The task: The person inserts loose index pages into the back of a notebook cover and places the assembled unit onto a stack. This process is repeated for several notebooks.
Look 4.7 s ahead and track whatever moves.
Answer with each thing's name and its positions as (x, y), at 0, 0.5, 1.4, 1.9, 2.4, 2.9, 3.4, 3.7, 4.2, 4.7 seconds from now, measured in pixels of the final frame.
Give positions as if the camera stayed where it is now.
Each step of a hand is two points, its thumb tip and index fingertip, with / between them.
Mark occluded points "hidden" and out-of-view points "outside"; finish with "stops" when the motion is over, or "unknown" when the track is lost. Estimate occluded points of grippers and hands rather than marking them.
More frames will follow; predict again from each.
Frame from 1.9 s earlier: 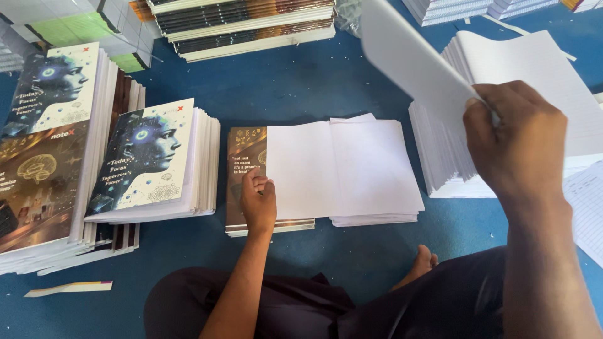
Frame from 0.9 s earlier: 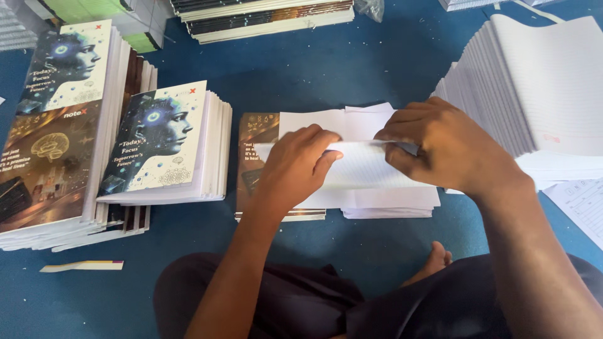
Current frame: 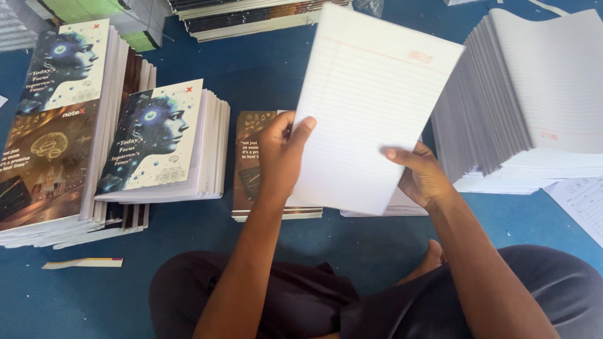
folded bundle of lined pages: (372, 113) (382, 126) (404, 141) (398, 145) (395, 148) (395, 150) (390, 151) hidden hidden hidden
folded white index sheet: (342, 172) (342, 172) (323, 150) (324, 153) (332, 147) (334, 145) (341, 138) (374, 152) (367, 152) (351, 154)
left hand: (312, 120)/(316, 119) (301, 157)/(291, 149) (328, 216)/(326, 183) (328, 212)/(330, 190) (327, 190)/(318, 169) (309, 164)/(280, 158) (325, 177)/(330, 168) (348, 200)/(360, 182) (314, 168)/(306, 155) (314, 167)/(304, 148)
right hand: (389, 152)/(381, 138) (403, 137)/(405, 123) (426, 139)/(433, 130) (422, 144)/(430, 137) (421, 147)/(429, 139) (419, 149)/(426, 142) (407, 153)/(413, 146) (398, 155)/(400, 148) (396, 154)/(396, 146) (383, 161)/(378, 147)

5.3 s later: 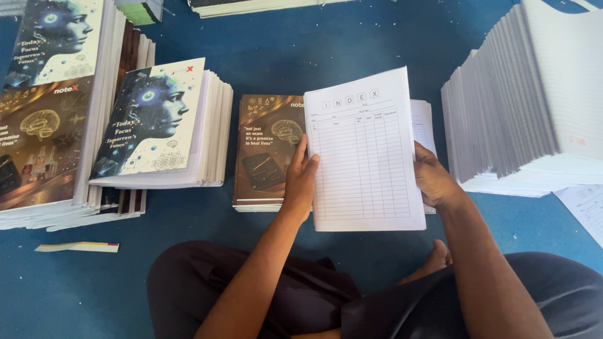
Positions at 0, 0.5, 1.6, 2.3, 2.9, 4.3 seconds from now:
folded white index sheet: (364, 153) (364, 154) (358, 153) (360, 144) (348, 150) (394, 139)
left hand: (318, 157)/(308, 136) (318, 157)/(308, 136) (321, 158)/(328, 155) (312, 152)/(324, 149) (312, 153)/(319, 152) (287, 185)/(284, 178)
right hand: (391, 157)/(386, 144) (391, 159)/(385, 144) (385, 160)/(383, 140) (384, 157)/(376, 163) (376, 164)/(376, 151) (414, 153)/(417, 143)

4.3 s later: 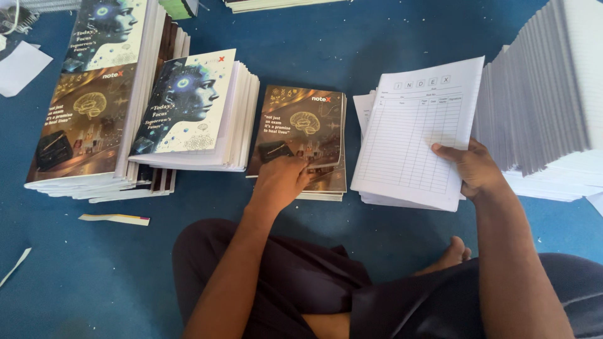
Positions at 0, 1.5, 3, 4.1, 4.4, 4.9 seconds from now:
folded white index sheet: (416, 134) (408, 135) (412, 128) (409, 202) hidden hidden
brown noteX notebook cover: (300, 130) (303, 132) (345, 139) (359, 146) (361, 143) (360, 137)
left hand: (307, 173)/(304, 167) (319, 161)/(311, 163) (303, 150)/(295, 125) (315, 153)/(307, 128) stops
right hand: (436, 148)/(440, 139) (416, 149)/(423, 140) (391, 158)/(389, 144) (388, 166)/(386, 153) (390, 164)/(391, 152) (390, 166)/(386, 159)

